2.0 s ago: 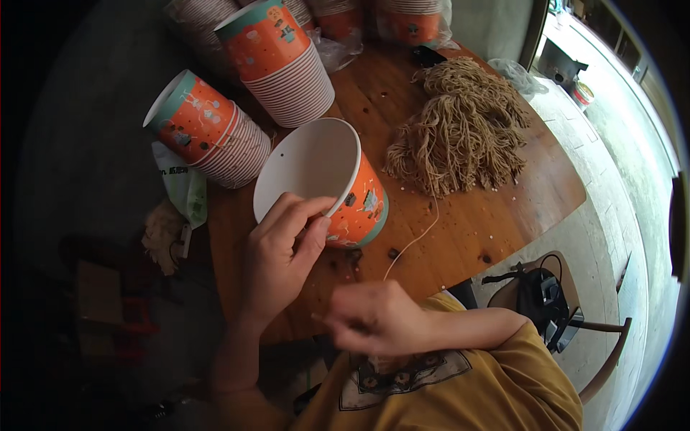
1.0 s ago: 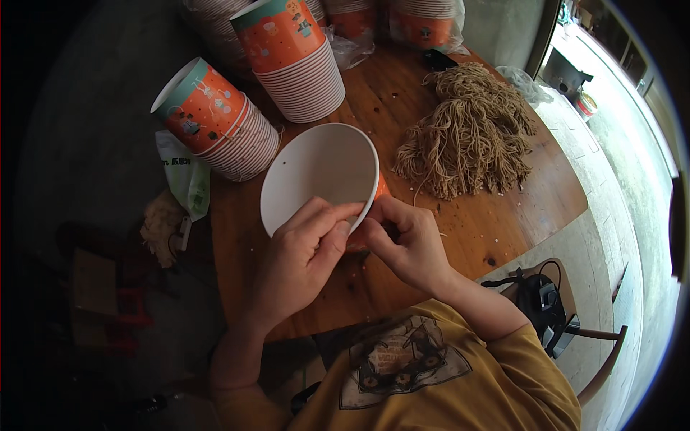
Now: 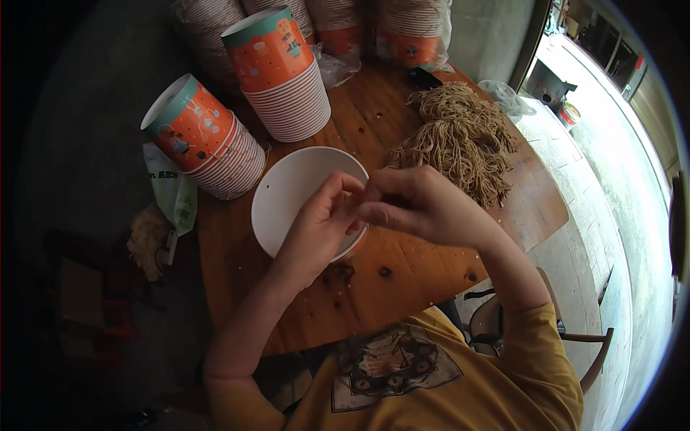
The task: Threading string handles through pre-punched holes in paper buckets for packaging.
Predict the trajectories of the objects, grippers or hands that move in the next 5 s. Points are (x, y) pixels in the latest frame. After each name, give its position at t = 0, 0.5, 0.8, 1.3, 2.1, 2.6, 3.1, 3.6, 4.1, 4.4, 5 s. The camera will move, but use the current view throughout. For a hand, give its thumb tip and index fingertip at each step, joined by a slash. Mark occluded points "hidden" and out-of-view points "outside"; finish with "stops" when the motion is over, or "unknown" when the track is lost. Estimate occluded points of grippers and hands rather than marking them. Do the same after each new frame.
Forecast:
orange paper bucket with white interior: (308, 203) (318, 199) (317, 200) (318, 199) (317, 200) (320, 203) (319, 200) (320, 201) (326, 203) (324, 205) (321, 200)
piece of tan string: (361, 205) (378, 196) (374, 191) (372, 190) (377, 204) (377, 197) (378, 203) (378, 205) (376, 218) (382, 210) (396, 206)
left hand: (359, 195)/(363, 198) (367, 204)/(376, 211) (365, 198)/(373, 206) (363, 197)/(371, 204) (372, 217)/(370, 210) (370, 210)/(371, 209) (370, 200)/(375, 203) (369, 205)/(369, 208) (370, 206)/(375, 204) (376, 217)/(375, 205) (378, 217)/(395, 191)
right hand: (369, 214)/(372, 210) (362, 168)/(367, 162) (375, 223)/(390, 207) (378, 212)/(388, 206) (385, 210)/(384, 198) (384, 202)/(383, 191) (382, 214)/(388, 204) (385, 209)/(388, 209) (382, 232)/(384, 220) (392, 217)/(396, 200) (386, 222)/(394, 207)

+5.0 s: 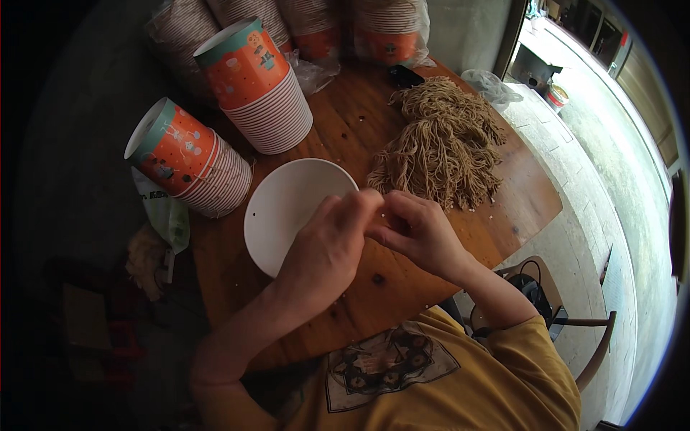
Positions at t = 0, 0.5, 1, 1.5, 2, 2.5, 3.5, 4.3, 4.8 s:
orange paper bucket with white interior: (303, 219) (321, 198) (319, 205) (324, 227) stops
piece of tan string: (379, 217) (364, 235) (360, 247) (376, 273) (367, 260) (372, 261) (379, 255) (382, 257) (386, 255)
left hand: (362, 230)/(376, 204) (356, 236)/(362, 196) (352, 253)/(364, 211) (371, 267)/(402, 220) (348, 264)/(367, 223) (363, 266)/(362, 256) (372, 251)/(371, 232) (377, 257)/(379, 239) (371, 256)/(374, 240)
right hand: (371, 233)/(378, 217) (374, 239)/(381, 232) (371, 252)/(376, 243) (384, 275)/(389, 263) (381, 270)/(387, 259) (380, 269)/(385, 258) (388, 262)/(394, 252) (389, 255)/(390, 252) (402, 252)/(397, 252)

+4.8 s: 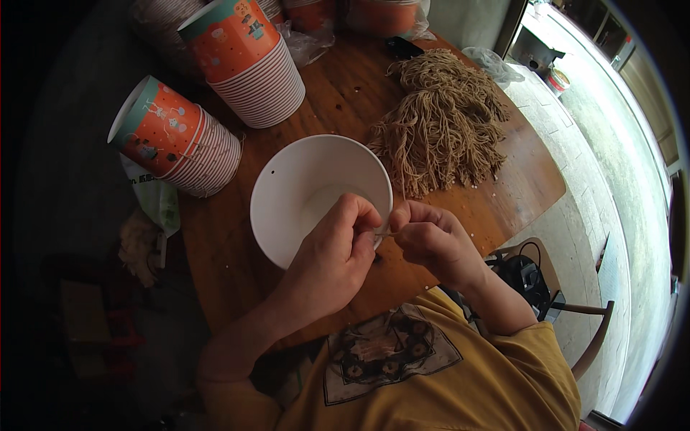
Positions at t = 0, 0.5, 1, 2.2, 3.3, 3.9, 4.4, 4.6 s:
orange paper bucket with white interior: (320, 204) (321, 198) (311, 205) (273, 235) (259, 227) (265, 229) (302, 229) (307, 236)
piece of tan string: (385, 234) (385, 257) (403, 240) (273, 221) (266, 182) (288, 180) (347, 191) (346, 199)
left hand: (368, 235)/(372, 217) (363, 262)/(362, 229) (339, 270)/(354, 240) (305, 277)/(305, 247) (283, 268)/(275, 245) (296, 273)/(303, 245) (332, 258)/(330, 253) (332, 247)/(328, 245)
right hand: (403, 230)/(397, 230) (414, 253)/(407, 235) (360, 320)/(355, 312) (491, 149)/(457, 180) (314, 268)/(326, 266) (317, 263)/(322, 262) (373, 270)/(373, 260) (397, 257)/(405, 249)

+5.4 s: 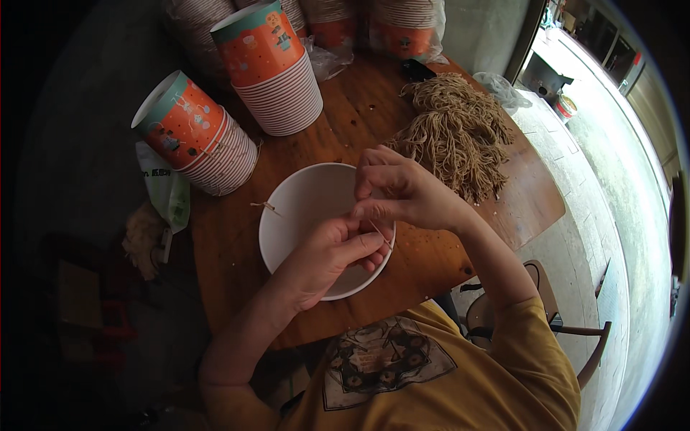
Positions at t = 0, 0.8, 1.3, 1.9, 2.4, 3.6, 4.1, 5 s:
piece of tan string: (375, 227) (377, 211) (380, 214) (384, 225) (387, 230) (393, 235) (399, 248) (394, 218)
left hand: (382, 232)/(390, 239) (383, 219)/(391, 220) (386, 221)/(391, 218) (386, 227)/(381, 217) (382, 222)/(389, 218) (392, 241)/(380, 210) (396, 253)/(388, 219) (392, 253)/(382, 222)
right hand: (359, 218)/(371, 206) (403, 233)/(405, 217) (387, 247)/(399, 236) (407, 222)/(395, 206) (400, 242)/(402, 230) (411, 233)/(409, 226) (411, 242)/(406, 233) (404, 258)/(412, 244)

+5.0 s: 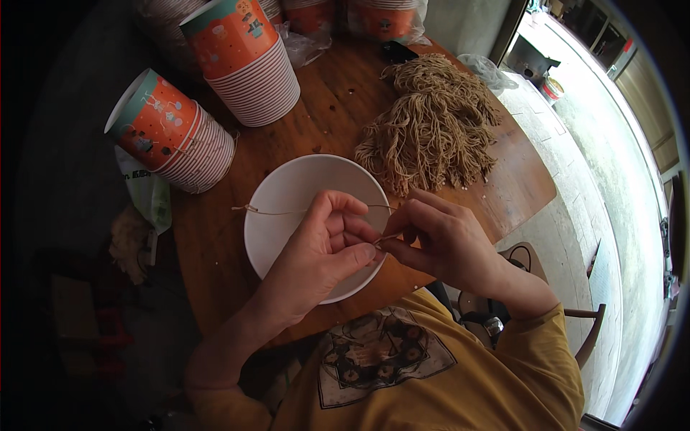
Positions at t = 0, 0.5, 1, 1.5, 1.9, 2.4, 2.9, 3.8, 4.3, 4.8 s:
piece of tan string: (376, 208) (376, 213) (376, 213) (375, 215) (374, 217) (374, 217) (369, 219) (376, 220) (374, 222) (364, 221)
left hand: (376, 246)/(364, 212) (374, 253)/(368, 201) (368, 245)/(373, 233) (364, 249)/(368, 239) (372, 247)/(373, 237) (380, 251)/(381, 235) (372, 257)/(371, 248) (364, 244)/(368, 238) (378, 252)/(378, 240) (381, 257)/(384, 241)

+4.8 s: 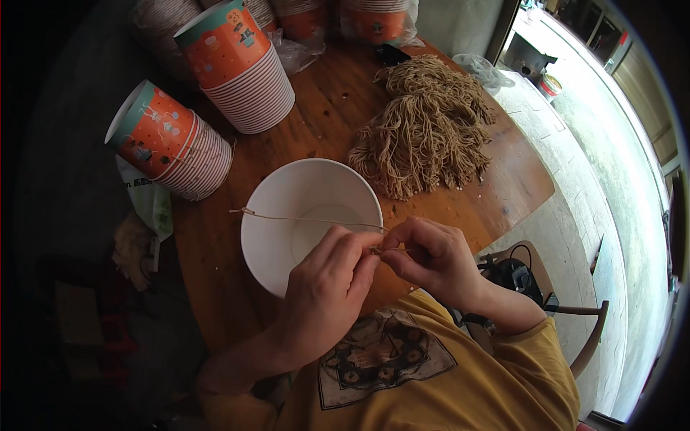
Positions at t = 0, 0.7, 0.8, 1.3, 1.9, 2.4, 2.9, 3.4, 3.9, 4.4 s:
orange paper bucket with white interior: (310, 231) (312, 230) (311, 229) (318, 220) (319, 226) (321, 226) (321, 227) (321, 226) (319, 227) (323, 222)
piece of tan string: (356, 224) (371, 228) (372, 228) (383, 230) (385, 220) (383, 226) (381, 234) (383, 239) (384, 241) (373, 223)
left hand: (373, 259)/(375, 244) (371, 257)/(368, 244) (371, 255)/(370, 244) (375, 246)/(374, 223) (378, 241)/(368, 220) (381, 240)/(370, 221) (378, 240)/(369, 224) (382, 244)/(374, 225) (376, 255)/(373, 231) (375, 255)/(374, 243)
right hand: (389, 260)/(393, 249) (385, 262)/(392, 252) (385, 262)/(391, 251) (389, 252)/(393, 246) (403, 253)/(401, 241) (396, 251)/(392, 240) (400, 246)/(395, 245) (397, 247)/(399, 241) (399, 244)/(402, 238) (403, 232)/(396, 231)

